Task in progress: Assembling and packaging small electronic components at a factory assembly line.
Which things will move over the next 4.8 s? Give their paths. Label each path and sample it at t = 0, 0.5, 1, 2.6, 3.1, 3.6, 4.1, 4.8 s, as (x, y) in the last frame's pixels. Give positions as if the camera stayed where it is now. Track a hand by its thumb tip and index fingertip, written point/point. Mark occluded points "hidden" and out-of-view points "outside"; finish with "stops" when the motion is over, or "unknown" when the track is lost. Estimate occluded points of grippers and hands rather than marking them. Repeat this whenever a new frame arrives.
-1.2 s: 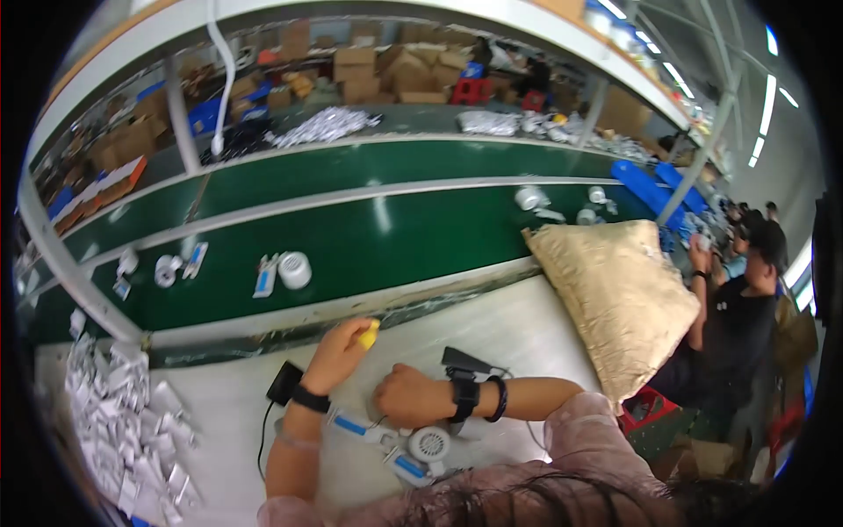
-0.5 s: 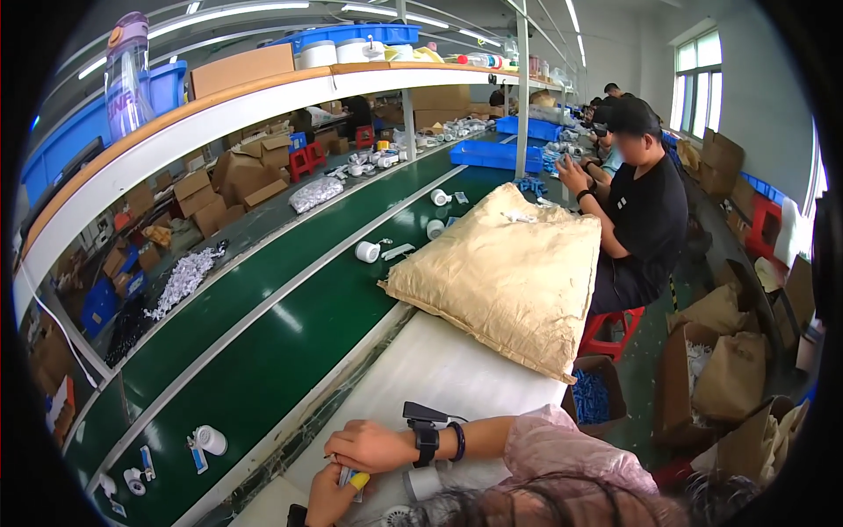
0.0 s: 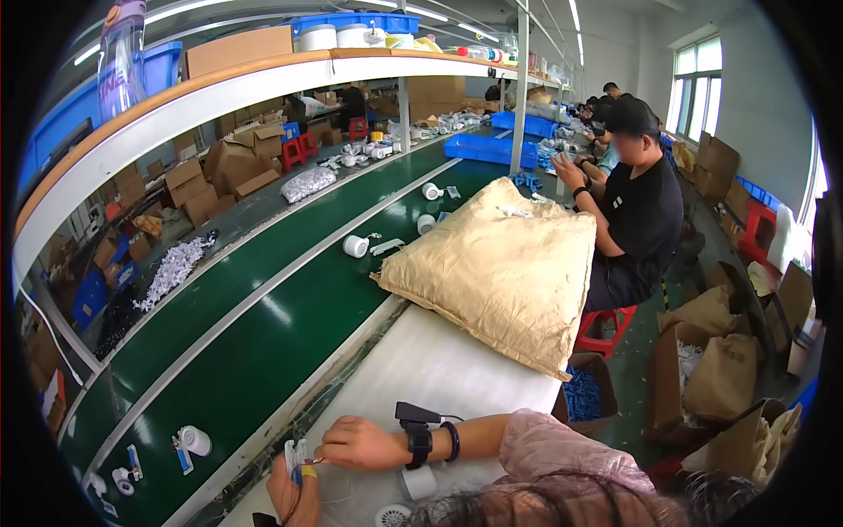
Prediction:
white handheld fan with exposed blue battery: (299, 461) (307, 468) (310, 462) (286, 461) (270, 468) (158, 425) stops
white handheld fan with exposed blue battery: (393, 518) (393, 518) (393, 518) (393, 518) (393, 518) (393, 518) outside (373, 471)
left hand: (317, 471)/(300, 457) (301, 460)/(299, 450) (317, 459)/(318, 443) (340, 462)/(327, 444) (321, 453)/(330, 449) (235, 455)/(224, 441) (321, 460)/(327, 448) (391, 492)/(365, 473)
right hand: (331, 463)/(324, 454) (329, 459)/(319, 450) (338, 456)/(329, 450) (342, 453)/(335, 449) (338, 452)/(334, 448) (354, 466)/(342, 461) (425, 524)/(383, 519) (374, 452)/(365, 453)

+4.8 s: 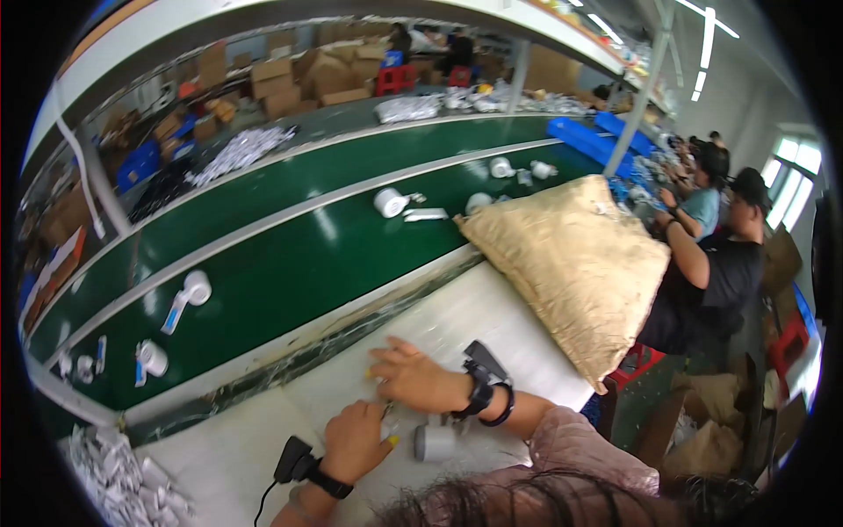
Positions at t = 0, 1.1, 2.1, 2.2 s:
white handheld fan with exposed blue battery: (387, 415) (333, 403) (353, 396) (352, 396)
left hand: (396, 442)/(378, 415) (320, 383)/(330, 383) (344, 390)/(349, 370) (346, 391)/(350, 369)
right hand: (397, 396)/(386, 395) (368, 393)/(366, 383) stops

